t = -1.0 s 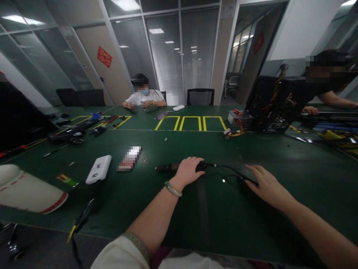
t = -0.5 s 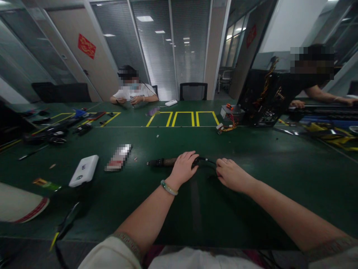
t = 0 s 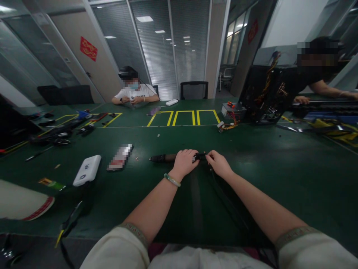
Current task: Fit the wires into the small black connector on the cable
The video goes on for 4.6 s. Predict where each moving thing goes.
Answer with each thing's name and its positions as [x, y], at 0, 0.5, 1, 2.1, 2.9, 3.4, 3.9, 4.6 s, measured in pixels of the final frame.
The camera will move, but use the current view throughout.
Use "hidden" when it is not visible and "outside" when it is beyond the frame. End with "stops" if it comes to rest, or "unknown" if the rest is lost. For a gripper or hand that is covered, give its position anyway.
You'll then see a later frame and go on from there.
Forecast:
black cable with connector: [223, 193] [221, 190] [218, 184] [219, 183] [220, 185] [219, 183] [217, 183] [216, 183]

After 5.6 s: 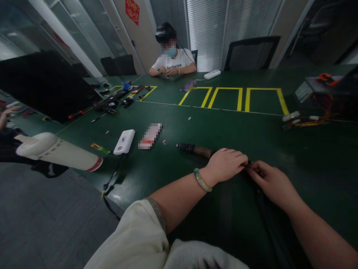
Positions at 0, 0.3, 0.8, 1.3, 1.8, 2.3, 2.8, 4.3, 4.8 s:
black cable with connector: [264, 217] [264, 213] [263, 210] [263, 209] [265, 213] [270, 222] stops

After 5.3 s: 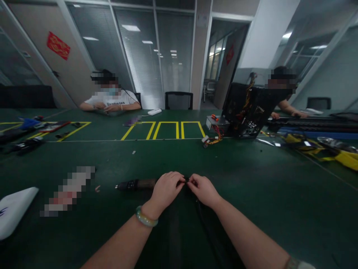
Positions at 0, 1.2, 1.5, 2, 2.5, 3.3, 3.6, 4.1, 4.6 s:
black cable with connector: [204, 223] [200, 213] stops

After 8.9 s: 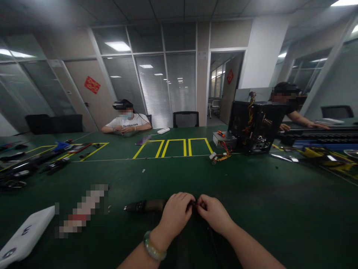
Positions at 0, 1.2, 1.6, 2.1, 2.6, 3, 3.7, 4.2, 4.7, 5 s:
black cable with connector: [213, 239] [212, 238] [212, 242] [212, 243] [212, 243] [213, 244] [218, 256] stops

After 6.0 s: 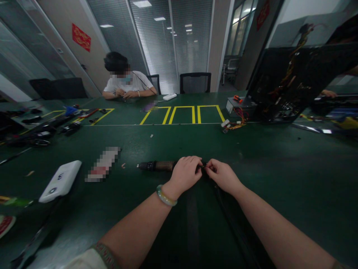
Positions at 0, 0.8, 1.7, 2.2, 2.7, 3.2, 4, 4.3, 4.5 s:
black cable with connector: [223, 208] [223, 208] [222, 206] [222, 206] [222, 205] [220, 203] [219, 197] stops

